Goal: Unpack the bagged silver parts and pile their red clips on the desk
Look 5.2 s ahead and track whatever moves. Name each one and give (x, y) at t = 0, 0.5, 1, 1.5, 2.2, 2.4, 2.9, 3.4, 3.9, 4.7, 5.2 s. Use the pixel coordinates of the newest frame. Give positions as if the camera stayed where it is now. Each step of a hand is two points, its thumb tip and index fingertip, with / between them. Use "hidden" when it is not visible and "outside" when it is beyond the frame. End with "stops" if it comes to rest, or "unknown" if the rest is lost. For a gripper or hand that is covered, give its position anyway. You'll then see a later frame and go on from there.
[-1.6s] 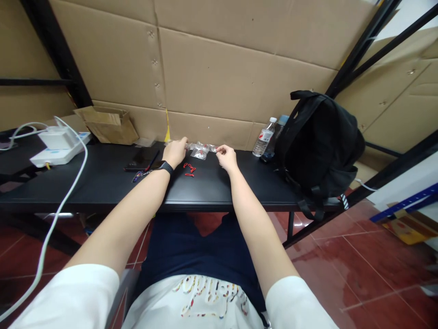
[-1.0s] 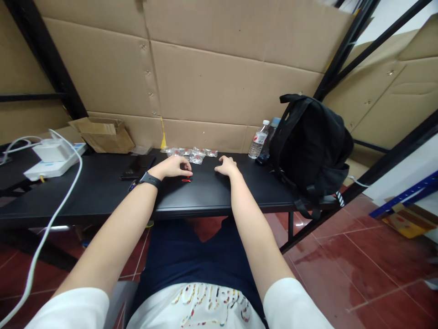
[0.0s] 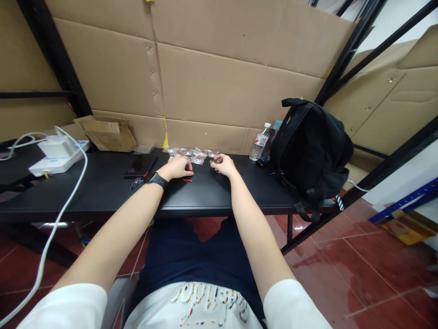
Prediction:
round silver part: (214, 164) (208, 164) (203, 166) (200, 166) (201, 159) (200, 160) (199, 162) (198, 162) (198, 165) (198, 163) (201, 158)
left hand: (192, 174)/(190, 172) (193, 173)/(191, 174) (199, 170)/(198, 172) (201, 169)/(199, 167) (202, 160)/(200, 161) (201, 160)/(200, 162) (201, 162)/(199, 164) (199, 164)/(197, 166) (199, 168)/(197, 169) (201, 166)/(199, 168) (202, 163)/(201, 162)
right hand: (211, 165)/(214, 161) (205, 167)/(207, 162) (203, 170)/(205, 165) (199, 174)/(201, 169) (203, 159)/(204, 156) (201, 161)/(202, 157) (200, 162)/(201, 158) (198, 165)/(200, 160) (197, 168)/(199, 163) (198, 163)/(201, 162) (200, 157)/(204, 159)

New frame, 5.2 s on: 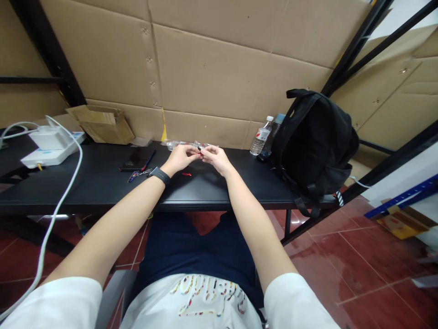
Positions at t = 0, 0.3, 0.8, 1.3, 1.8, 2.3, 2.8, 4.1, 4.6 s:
right hand: (200, 151)/(203, 153) (199, 152)/(203, 154) (197, 157)/(201, 156) (195, 160)/(201, 157) (199, 153)/(203, 152) (197, 155)/(203, 154) (198, 154)/(203, 156) (199, 158)/(199, 161) (199, 158)/(201, 161)

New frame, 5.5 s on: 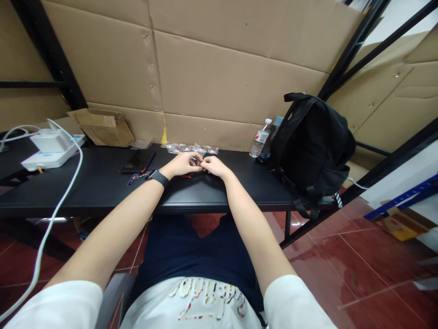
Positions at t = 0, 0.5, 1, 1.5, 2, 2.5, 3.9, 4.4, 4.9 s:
left hand: (201, 170)/(201, 164) (202, 168)/(201, 168) (193, 163)/(191, 164) (194, 166)/(192, 163) (196, 169)/(198, 167) (188, 167)/(190, 167) (198, 174)/(201, 171) (197, 173)/(202, 169) (198, 172)/(198, 173)

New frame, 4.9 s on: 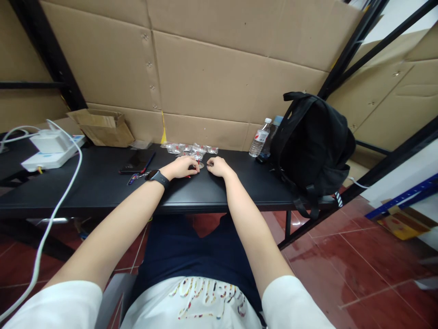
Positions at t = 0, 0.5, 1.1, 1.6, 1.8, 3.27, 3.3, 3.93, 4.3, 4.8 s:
round silver part: hidden hidden hidden hidden hidden (207, 171) (207, 171) (209, 166) (205, 163) (205, 162)
right hand: (209, 167)/(207, 166) (206, 170)/(206, 166) (201, 172)/(203, 168) (204, 173)/(203, 168) (204, 171)/(203, 166) (210, 179)/(209, 167) (210, 179)/(209, 168) (207, 172)/(204, 165) (203, 167)/(201, 160) (203, 165)/(202, 158)

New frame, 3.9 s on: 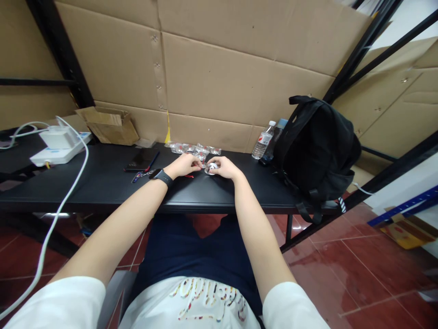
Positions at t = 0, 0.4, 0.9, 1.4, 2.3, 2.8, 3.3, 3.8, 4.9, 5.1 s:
round silver part: (212, 167) (209, 164) (208, 162) (207, 170) (209, 159) (209, 159) (209, 159) (209, 159) (207, 168) (205, 167)
left hand: (201, 170)/(201, 169) (203, 169)/(201, 169) (203, 167)/(201, 169) (203, 169)/(201, 169) (206, 159)/(202, 158) stops
right hand: (210, 173)/(207, 166) (207, 167)/(205, 161) (207, 166)/(206, 159) (207, 173)/(203, 169) (206, 160)/(206, 154) (206, 160)/(206, 154) (206, 161)/(206, 155) (206, 161)/(206, 154) (203, 173)/(200, 169) (204, 172)/(202, 166)

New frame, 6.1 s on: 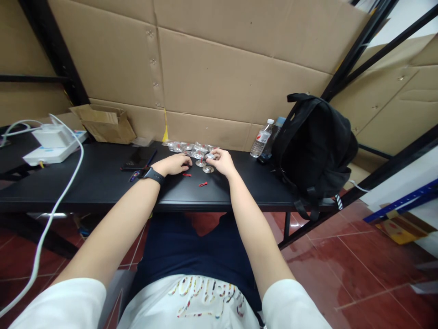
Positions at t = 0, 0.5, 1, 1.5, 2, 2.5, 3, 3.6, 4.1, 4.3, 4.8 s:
round silver part: (209, 157) (209, 157) (205, 158) stops
left hand: (189, 170)/(191, 167) (190, 164)/(193, 163) (203, 159)/(201, 157) (203, 157)/(200, 156) (203, 158)/(202, 159) (201, 154)/(200, 153) (205, 161)/(204, 160) stops
right hand: (207, 161)/(209, 158) (206, 162)/(209, 158) (203, 164)/(207, 159) (202, 165)/(206, 159) (202, 164)/(206, 159) (204, 158)/(208, 151) (201, 157)/(203, 155) (201, 162)/(196, 151) (199, 168)/(197, 154) (199, 168)/(198, 154) (198, 166)/(201, 155)

